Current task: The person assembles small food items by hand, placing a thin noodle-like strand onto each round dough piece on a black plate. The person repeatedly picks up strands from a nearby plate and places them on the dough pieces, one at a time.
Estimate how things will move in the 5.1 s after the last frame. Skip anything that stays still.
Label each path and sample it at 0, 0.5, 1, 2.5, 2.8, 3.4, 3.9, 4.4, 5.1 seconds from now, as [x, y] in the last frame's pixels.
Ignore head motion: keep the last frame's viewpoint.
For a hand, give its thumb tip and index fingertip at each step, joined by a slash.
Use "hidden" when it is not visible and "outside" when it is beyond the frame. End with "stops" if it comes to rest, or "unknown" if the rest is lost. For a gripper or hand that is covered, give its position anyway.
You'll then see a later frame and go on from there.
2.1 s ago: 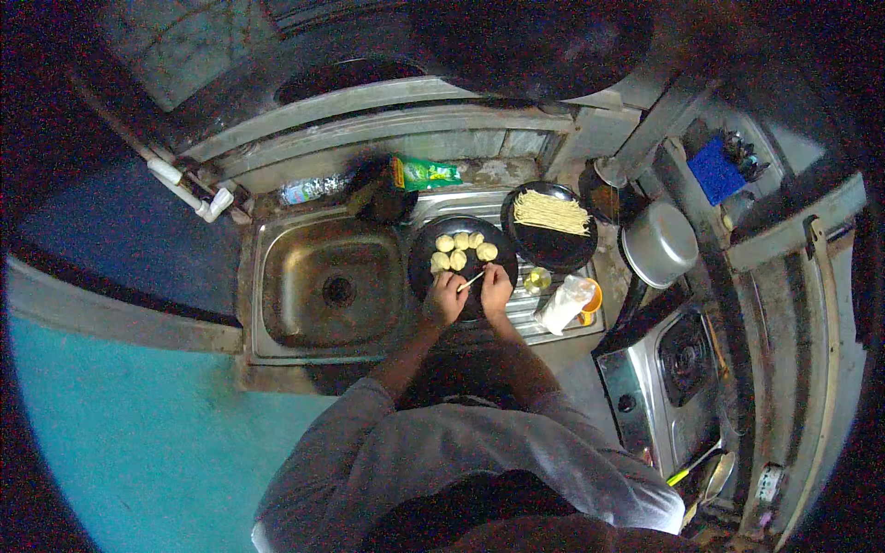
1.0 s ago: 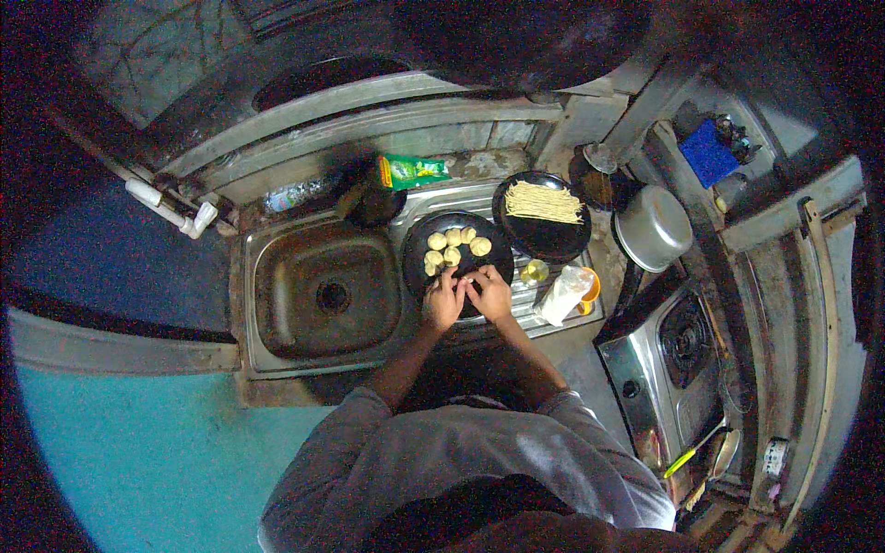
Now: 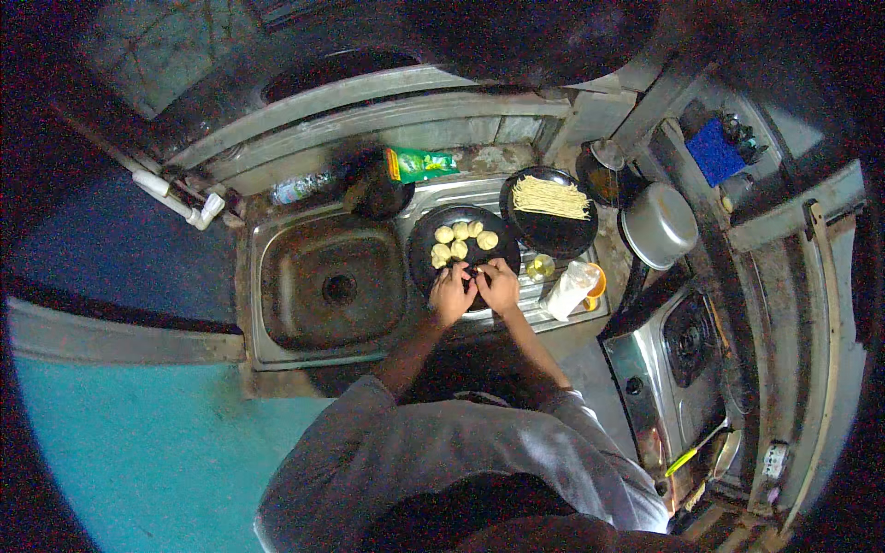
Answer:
left hand: [472, 281]/[465, 265] [462, 268]/[469, 267] [468, 284]/[470, 283] [466, 283]/[466, 280] [463, 279]/[461, 273] [463, 286]/[461, 284] [460, 282]/[459, 279] stops
right hand: [481, 273]/[481, 267] [475, 268]/[470, 266] [478, 266]/[477, 264] [488, 259]/[484, 258] [475, 277]/[465, 285] [481, 263]/[477, 267] [467, 276]/[463, 284] [477, 266]/[474, 266] [485, 258]/[475, 261]

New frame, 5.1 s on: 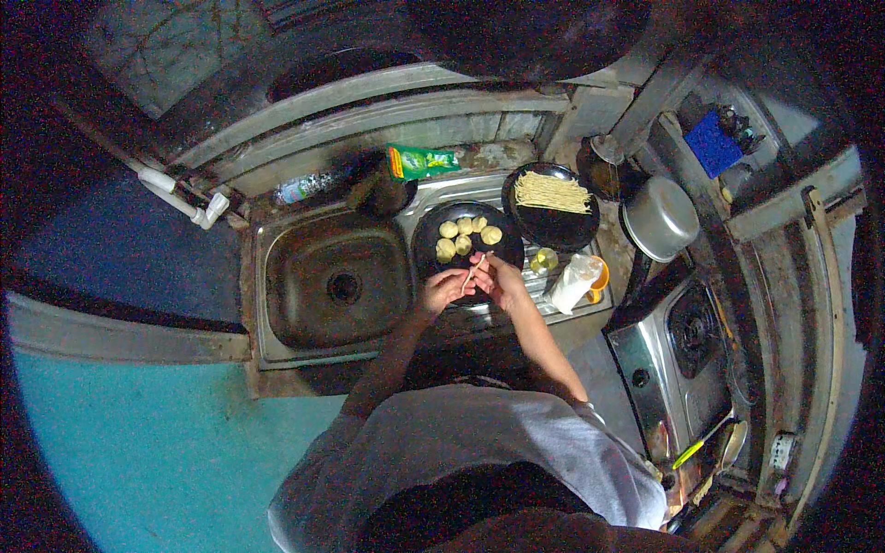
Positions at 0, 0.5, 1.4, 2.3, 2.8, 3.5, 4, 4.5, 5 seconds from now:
thin pale dough strand: [474, 271] [468, 268] [467, 273] [468, 281] [474, 271] [463, 277] [463, 273] [479, 273] [556, 218]
left hand: [459, 275]/[467, 274] [465, 285]/[465, 266] [466, 280]/[457, 268] [465, 287]/[466, 287] [456, 285]/[446, 270] [457, 287]/[453, 279] [460, 283]/[456, 275] [467, 288]/[463, 280] [477, 317]/[471, 295]
right hand: [489, 253]/[479, 256] [472, 269]/[467, 268] [472, 269]/[469, 269] [473, 267]/[468, 269] [471, 272]/[467, 270] [473, 272]/[470, 272] [469, 269]/[466, 264] [496, 257]/[494, 246] [575, 198]/[575, 193]

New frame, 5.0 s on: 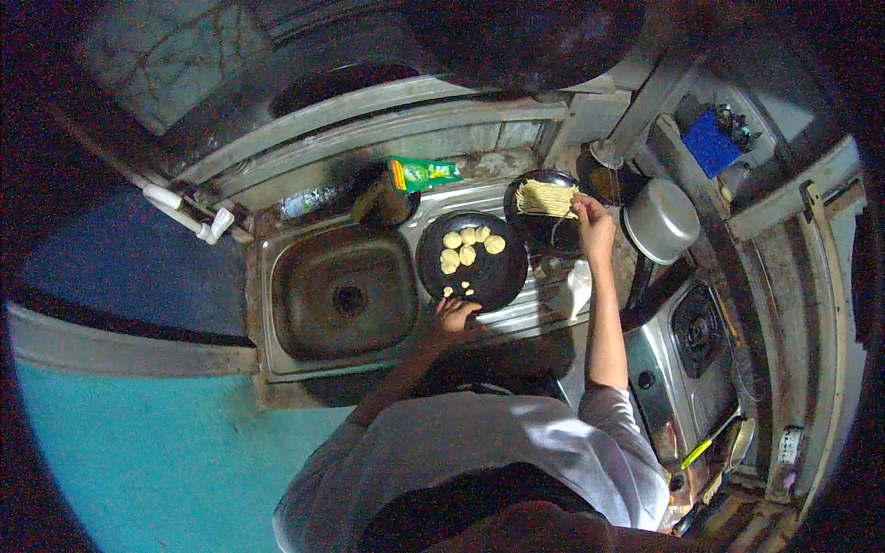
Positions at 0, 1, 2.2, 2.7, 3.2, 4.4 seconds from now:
left hand: [483, 326]/[476, 304] [479, 329]/[471, 307] [462, 301]/[454, 286] [474, 284]/[476, 274] stops
right hand: [576, 205]/[575, 200] [583, 207]/[586, 208] [469, 300]/[475, 291] [500, 272]/[496, 268] [491, 273]/[493, 270] [483, 277]/[484, 273]

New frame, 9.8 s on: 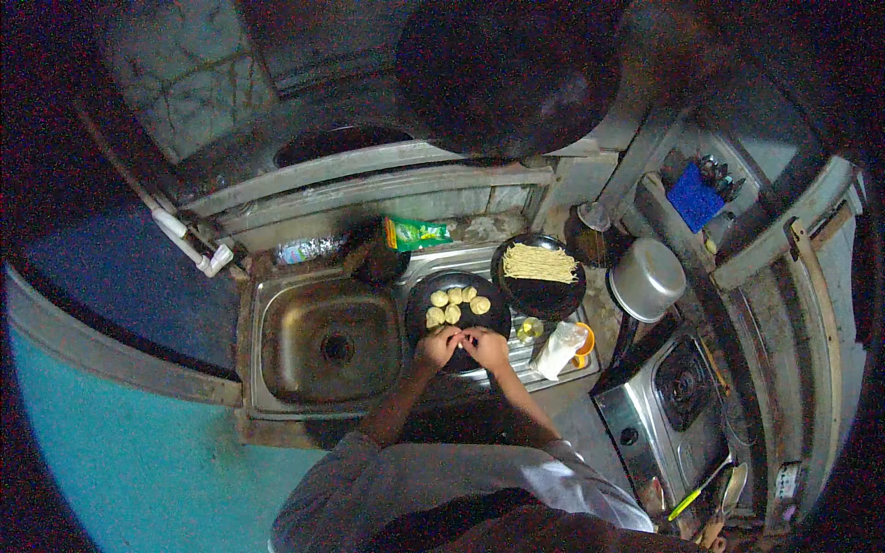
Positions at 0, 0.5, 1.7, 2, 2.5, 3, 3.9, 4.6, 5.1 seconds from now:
left hand: [460, 337]/[457, 332] [456, 339]/[456, 334] [451, 330]/[449, 325] [444, 327]/[442, 323] [451, 330]/[448, 325] [454, 336]/[453, 328] stops

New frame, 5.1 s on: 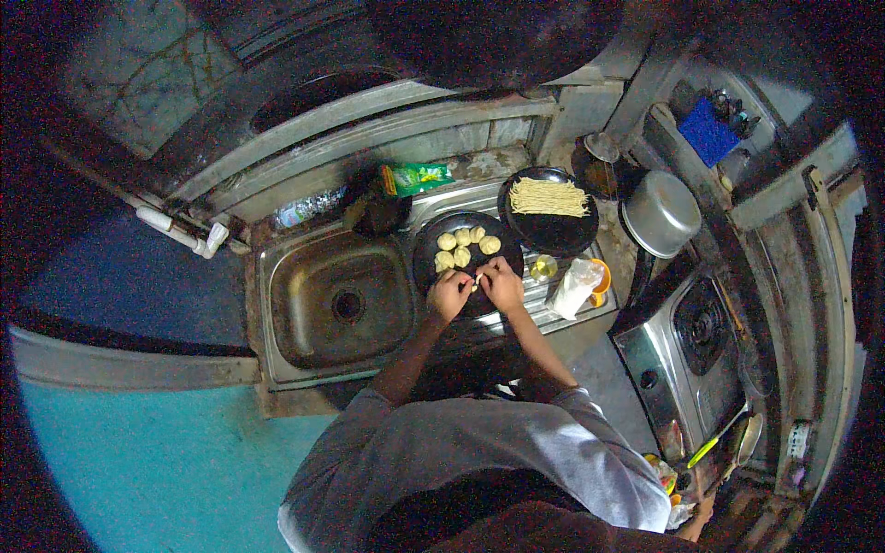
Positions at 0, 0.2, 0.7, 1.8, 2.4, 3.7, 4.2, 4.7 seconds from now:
small pale dough piece: [477, 279] [477, 278] [475, 279] hidden hidden hidden hidden [471, 258]
left hand: [471, 282]/[466, 279] [472, 281]/[466, 278] [475, 282]/[472, 273] [464, 274]/[462, 270] [464, 276]/[461, 274] [468, 260]/[482, 257] [419, 268]/[434, 255] [461, 268]/[468, 263]
right hand: [485, 277]/[483, 272] [485, 277]/[486, 272] [481, 278]/[481, 272] [496, 270]/[493, 267] [497, 272]/[491, 265] [483, 260]/[475, 256] [446, 293]/[439, 280] [472, 264]/[465, 258]

